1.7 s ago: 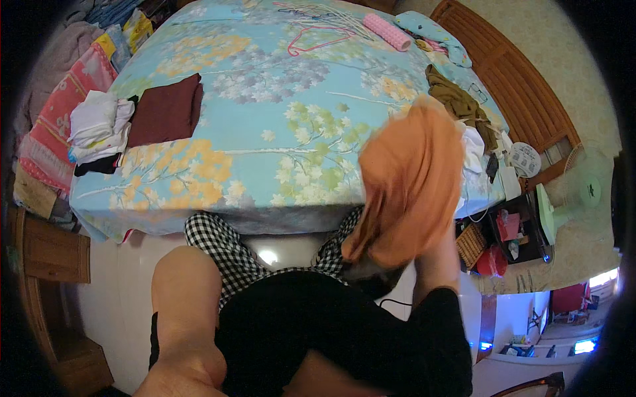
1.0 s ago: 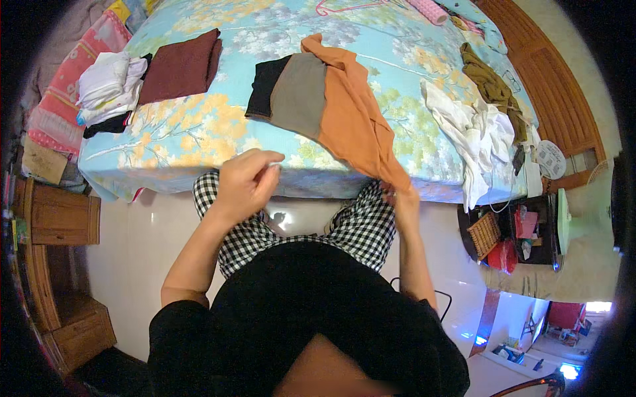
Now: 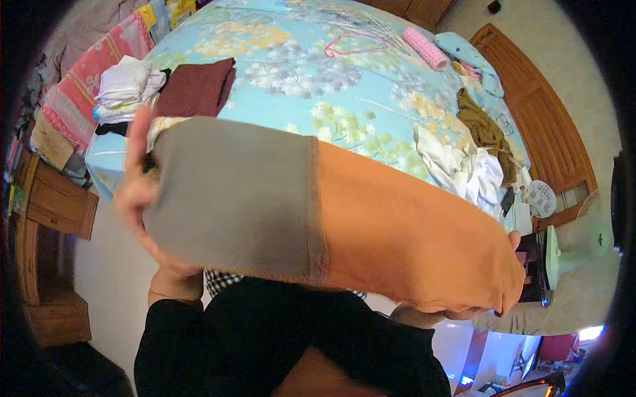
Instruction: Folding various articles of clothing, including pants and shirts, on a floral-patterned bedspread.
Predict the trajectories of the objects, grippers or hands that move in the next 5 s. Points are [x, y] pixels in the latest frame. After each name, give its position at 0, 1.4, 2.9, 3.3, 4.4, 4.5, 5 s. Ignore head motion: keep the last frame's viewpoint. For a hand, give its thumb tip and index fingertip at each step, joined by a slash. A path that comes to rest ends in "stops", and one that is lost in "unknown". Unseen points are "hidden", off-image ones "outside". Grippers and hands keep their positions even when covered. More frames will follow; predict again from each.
orange, gray and black shirt: [333, 213] [317, 121] [324, 147] [331, 162] [353, 167] [355, 177] [363, 180]
left hand: [169, 198]/[161, 184] [260, 185]/[258, 183] [327, 225]/[330, 221] [317, 213]/[319, 209] [314, 153]/[326, 152] [286, 107]/[300, 111] [351, 203]/[354, 205]
right hand: [481, 274]/[494, 249] [375, 188]/[386, 175] [361, 248]/[355, 242] [396, 230]/[393, 226] [402, 215]/[395, 211] [438, 217]/[428, 207] [329, 235]/[326, 220]

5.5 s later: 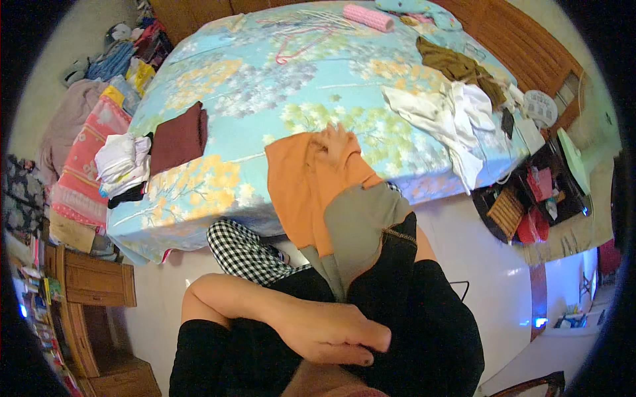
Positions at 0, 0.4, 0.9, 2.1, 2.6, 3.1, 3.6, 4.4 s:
orange, gray and black shirt: [336, 203] [322, 200] [346, 161] [265, 161] [311, 181] [317, 165] [305, 185] [269, 196]
left hand: [366, 366]/[364, 353] [237, 182]/[237, 184] [234, 160]/[230, 164] [225, 92]/[232, 87] [270, 128]/[271, 145] [305, 206]/[304, 168] [277, 159]/[286, 144] [201, 176]/[197, 158]
right hand: [331, 136]/[333, 126] [331, 192]/[327, 180] [402, 112]/[375, 99] [356, 152]/[350, 139] [358, 103]/[310, 111] [350, 127]/[311, 116] [347, 146]/[314, 121] [324, 152]/[322, 132]

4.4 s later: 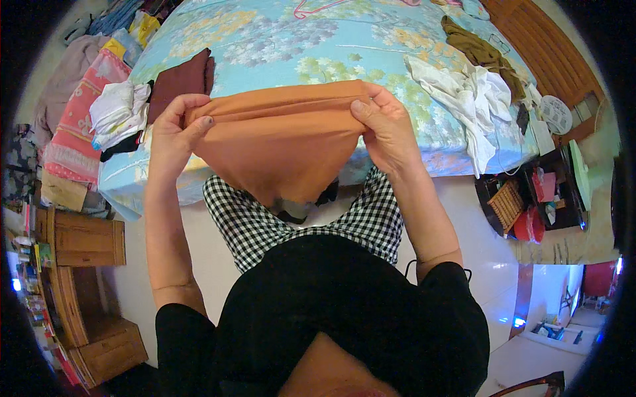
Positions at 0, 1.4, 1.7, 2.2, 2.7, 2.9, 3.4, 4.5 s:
orange, gray and black shirt: [283, 144] [246, 127] [252, 122] [261, 106] [281, 70] outside [326, 38] [304, 120]
left hand: [207, 119]/[205, 99] [199, 18]/[199, 24] outside/[165, 5] unknown
right hand: [352, 103]/[351, 83] [307, 164]/[315, 150] [350, 79]/[354, 58] [354, 133]/[351, 126] [411, 33]/[408, 27] outside [382, 102]/[375, 86] [341, 96]/[348, 89]

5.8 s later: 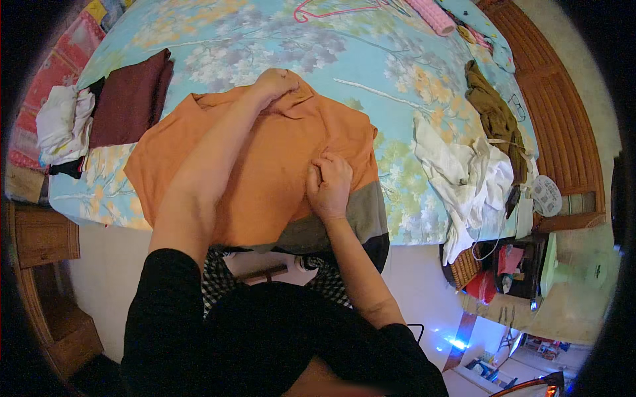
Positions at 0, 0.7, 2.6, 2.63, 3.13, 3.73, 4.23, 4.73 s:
orange, gray and black shirt: [278, 174] [280, 180] [255, 165] [255, 164] [252, 166] [262, 163] [266, 162] [275, 159]
left hand: [296, 82]/[291, 86] [308, 143]/[311, 120] [309, 135]/[309, 115] [309, 134]/[308, 114] [306, 133]/[305, 114] [305, 136]/[304, 111] [289, 97]/[281, 81] [298, 77]/[300, 74]
right hand: [314, 168]/[318, 162] [316, 165]/[320, 159] [334, 128]/[336, 115] [334, 129]/[336, 115] [356, 103]/[331, 98] [378, 84]/[369, 80] [371, 91]/[366, 86] [365, 91]/[361, 85]

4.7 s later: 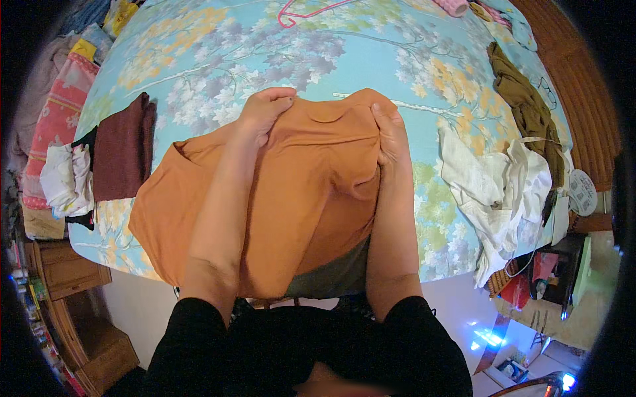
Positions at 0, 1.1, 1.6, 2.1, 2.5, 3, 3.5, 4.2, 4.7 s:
orange, gray and black shirt: [278, 198] [287, 195] [289, 193] [287, 191] [284, 186] [287, 186] [288, 187] [288, 196] [300, 213]
left hand: [291, 98]/[295, 92] [279, 86]/[277, 83] [277, 89]/[275, 84] [279, 90]/[277, 90] [271, 76]/[264, 77] [279, 74]/[265, 77] [287, 78]/[270, 78] [349, 196]/[353, 158] [351, 189]/[351, 158]
right hand: [374, 104]/[368, 96] [388, 97]/[392, 96] [392, 97]/[392, 98] [396, 95]/[400, 97] [399, 93]/[401, 97] [402, 93]/[404, 89] [372, 105]/[394, 85] [388, 97]/[386, 89] [401, 162]/[409, 140]

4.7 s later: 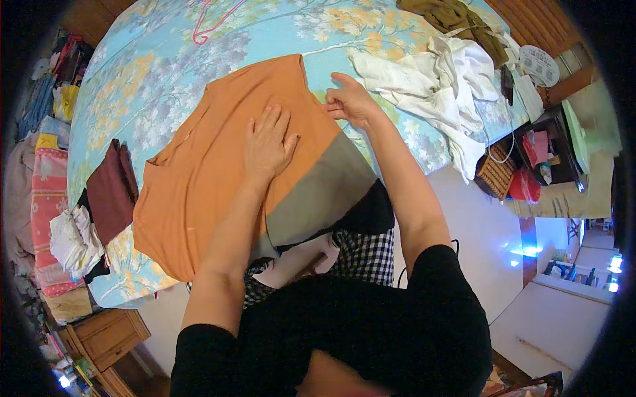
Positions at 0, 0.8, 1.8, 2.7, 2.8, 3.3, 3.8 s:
orange, gray and black shirt: [263, 174] [247, 184] [254, 190] outside outside [146, 77] [178, 143]
left hand: [295, 135]/[284, 112] [311, 209]/[307, 189] [267, 249]/[262, 244] unknown
right hand: [321, 92]/[327, 77] [375, 201]/[383, 179] [402, 202]/[395, 198] unknown

